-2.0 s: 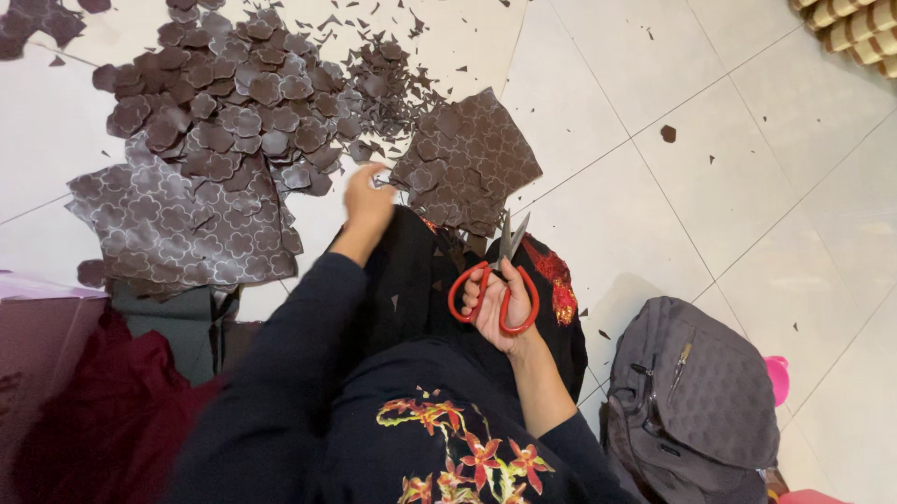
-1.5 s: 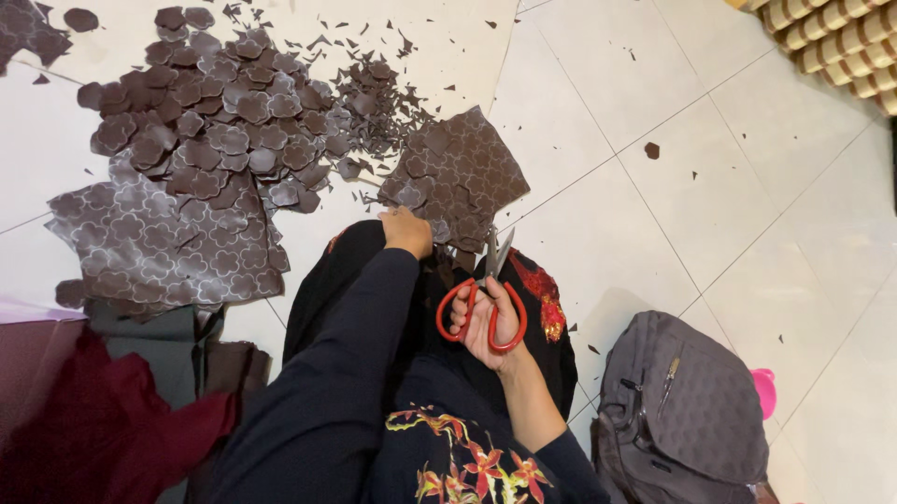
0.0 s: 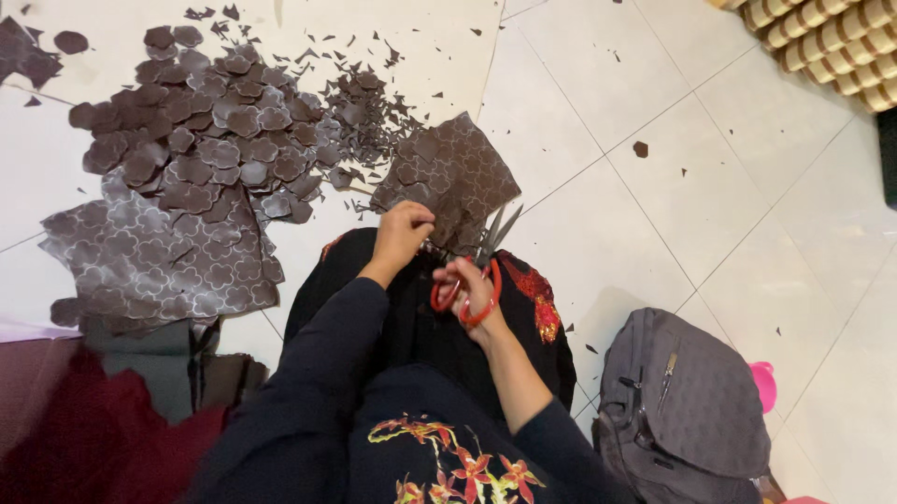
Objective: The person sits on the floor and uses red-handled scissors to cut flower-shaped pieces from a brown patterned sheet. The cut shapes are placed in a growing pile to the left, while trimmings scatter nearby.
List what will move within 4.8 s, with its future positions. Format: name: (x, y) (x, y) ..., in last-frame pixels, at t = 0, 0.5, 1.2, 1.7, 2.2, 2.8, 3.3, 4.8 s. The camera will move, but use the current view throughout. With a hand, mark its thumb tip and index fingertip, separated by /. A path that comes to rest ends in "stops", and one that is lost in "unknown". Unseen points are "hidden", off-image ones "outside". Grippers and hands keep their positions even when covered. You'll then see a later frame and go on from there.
red-handled scissors: (478, 266) (478, 244) (435, 260) (430, 260) (433, 255) (444, 257) stops
brown patterned fabric piece: hidden (439, 249) (367, 202) (358, 196) (384, 206) (398, 205) stops
left hand: (441, 218)/(442, 205) (451, 231)/(448, 237) (377, 179)/(380, 180) (370, 175)/(371, 177) (415, 205)/(403, 173) (425, 208)/(421, 186) (426, 211)/(421, 195) (422, 211)/(418, 209)
right hand: (457, 247)/(443, 258) (445, 232)/(453, 225) (408, 251)/(408, 260) (406, 255)/(403, 266) (412, 247)/(401, 262) (441, 234)/(399, 257) (456, 244)/(414, 277) (451, 248)/(430, 279)

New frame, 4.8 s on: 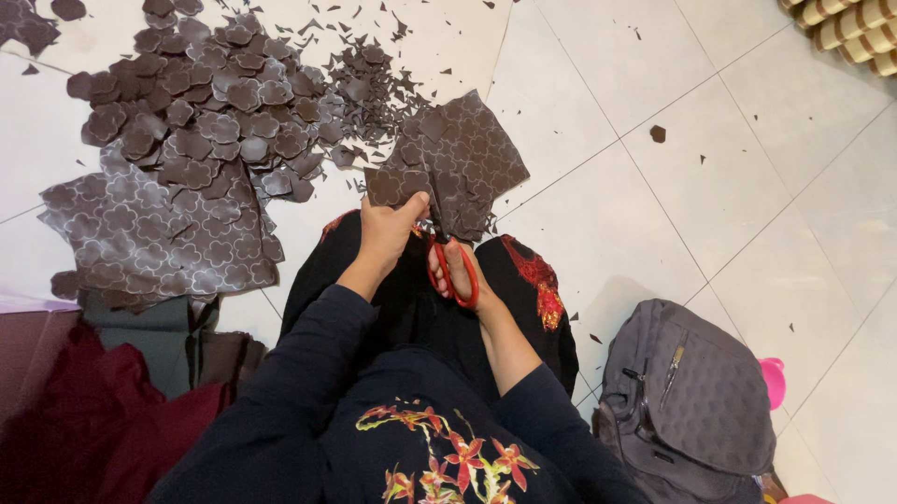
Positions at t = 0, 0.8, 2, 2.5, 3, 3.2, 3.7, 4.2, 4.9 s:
red-handled scissors: (444, 241) (439, 240) (479, 223) (443, 233) stops
brown patterned fabric piece: (397, 186) (393, 189) (439, 227) (378, 167) (405, 179) stops
left hand: (425, 192)/(421, 190) (421, 193)/(416, 185) (432, 204)/(434, 213) (391, 155)/(393, 156) (422, 180)/(415, 163) stops
right hand: (453, 231)/(431, 263) (455, 221)/(413, 263) (446, 218)/(451, 224) (428, 221)/(408, 232) (442, 230)/(402, 242) (448, 231)/(405, 249) (458, 234)/(421, 261) (457, 236)/(431, 265) (457, 236)/(435, 265)

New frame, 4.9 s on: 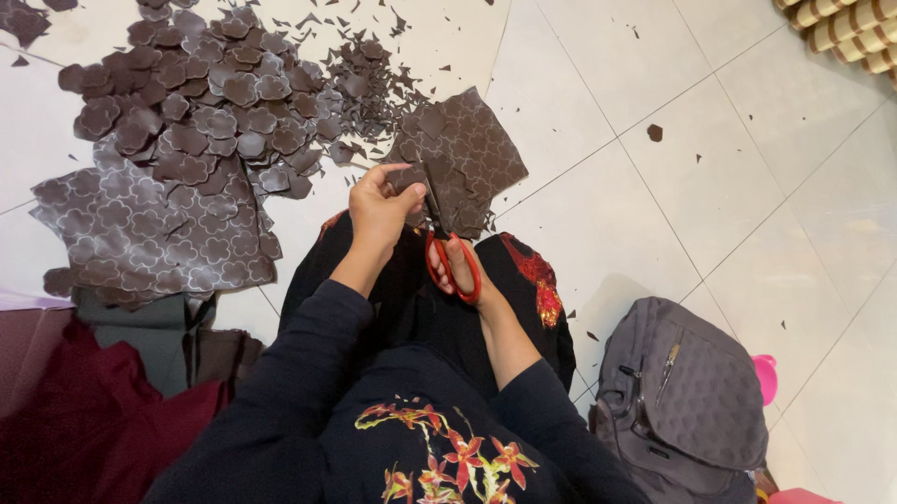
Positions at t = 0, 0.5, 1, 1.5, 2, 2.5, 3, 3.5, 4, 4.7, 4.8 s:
right hand: (457, 234)/(434, 262) (453, 227)/(437, 263) (438, 229)/(404, 242) (447, 234)/(413, 253) (450, 233)/(428, 260) (452, 229)/(434, 260) (439, 220)/(409, 242) (444, 236)/(409, 249) (450, 237)/(415, 256) (449, 236)/(420, 258) (450, 235)/(425, 258)

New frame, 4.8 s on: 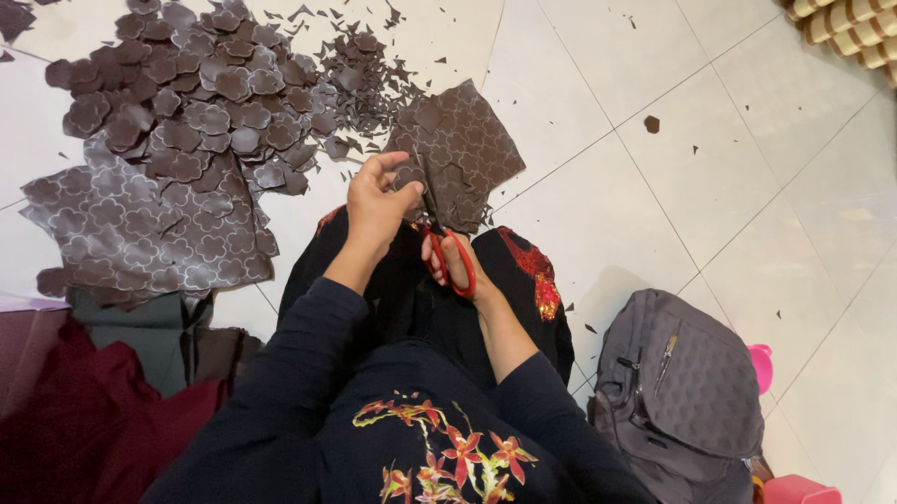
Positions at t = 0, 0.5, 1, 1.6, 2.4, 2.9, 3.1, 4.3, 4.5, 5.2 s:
right hand: (448, 230)/(423, 253) (455, 230)/(431, 256) (461, 219)/(415, 246) (449, 232)/(410, 250) (452, 229)/(425, 259) (452, 230)/(433, 260) (452, 229)/(434, 262) (443, 227)/(413, 246) (447, 229)/(421, 252) (440, 221)/(406, 243)

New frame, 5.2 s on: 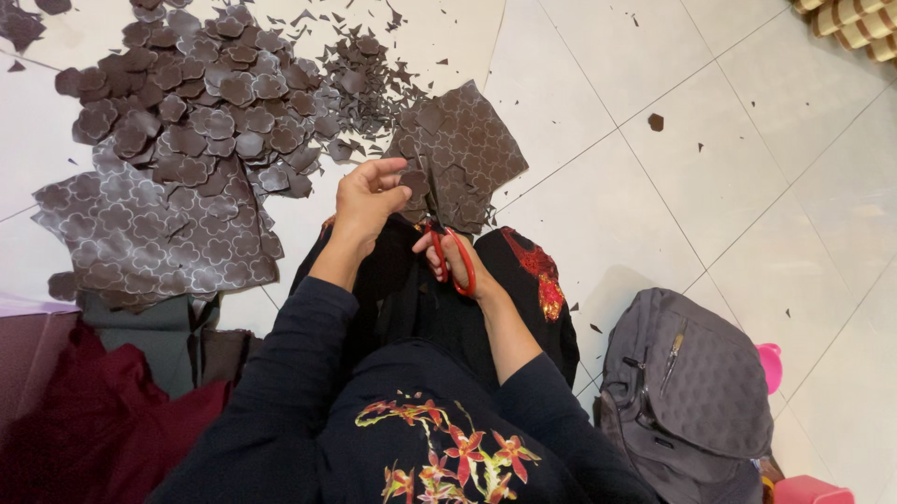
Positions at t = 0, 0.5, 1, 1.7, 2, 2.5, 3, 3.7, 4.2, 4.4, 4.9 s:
red-handled scissors: (440, 231) (447, 225) (470, 219) (467, 212) (468, 210) (452, 214) (432, 228) stops
brown patterned fabric piece: (412, 182) (395, 179) (317, 125) hidden hidden hidden hidden hidden hidden hidden hidden
small brown patterned fabric piece: hidden hidden hidden hidden (425, 190) (401, 168) (398, 169) stops
left hand: (410, 189)/(407, 160) (393, 180)/(387, 158) (332, 121)/(327, 90) (423, 196)/(421, 191) (440, 185)/(434, 168) (410, 156)/(410, 150) (411, 161)/(410, 152) (411, 160)/(409, 172) (412, 162)/(410, 175) stops
right hand: (443, 222)/(409, 244) (428, 219)/(415, 236) (450, 203)/(435, 214) (440, 207)/(433, 204) (437, 208)/(434, 204) (433, 207)/(421, 215) (415, 225)/(406, 230) (424, 220)/(406, 241) (426, 223)/(403, 239) (428, 224)/(404, 243) (439, 219)/(414, 250)

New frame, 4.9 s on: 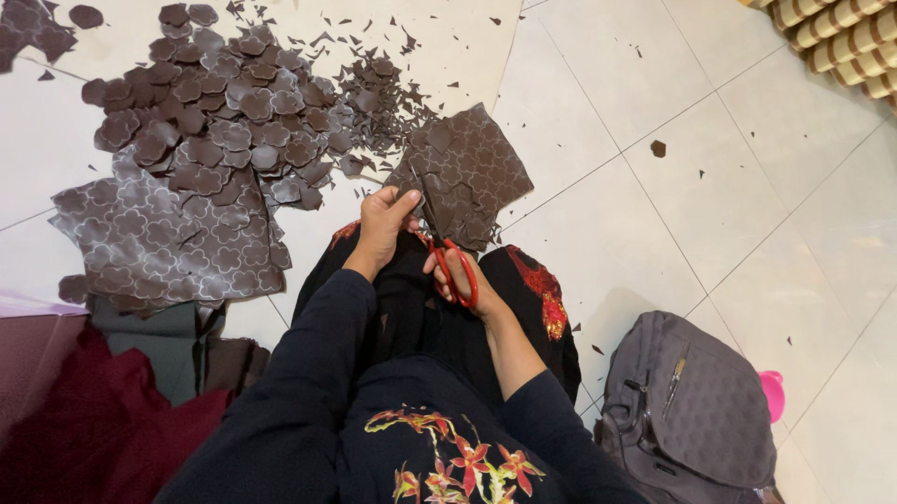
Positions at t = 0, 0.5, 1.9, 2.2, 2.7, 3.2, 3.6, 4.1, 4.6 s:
red-handled scissors: (440, 245) (441, 244) (460, 234) (456, 237) (442, 243) stops
left hand: (422, 181)/(417, 195) (427, 183)/(417, 194) (416, 180)/(409, 178) (422, 179)/(419, 179) (420, 181)/(414, 186) (423, 183)/(415, 189) (427, 186)/(420, 189) (424, 182)/(420, 184) (419, 182)/(415, 174)
right hand: (447, 235)/(420, 264) (446, 234)/(418, 260) (467, 220)/(423, 238) (440, 226)/(421, 237) (428, 237)/(409, 245) (431, 237)/(413, 252) (440, 232)/(425, 260) (432, 233)/(413, 245) (431, 236)/(412, 247)

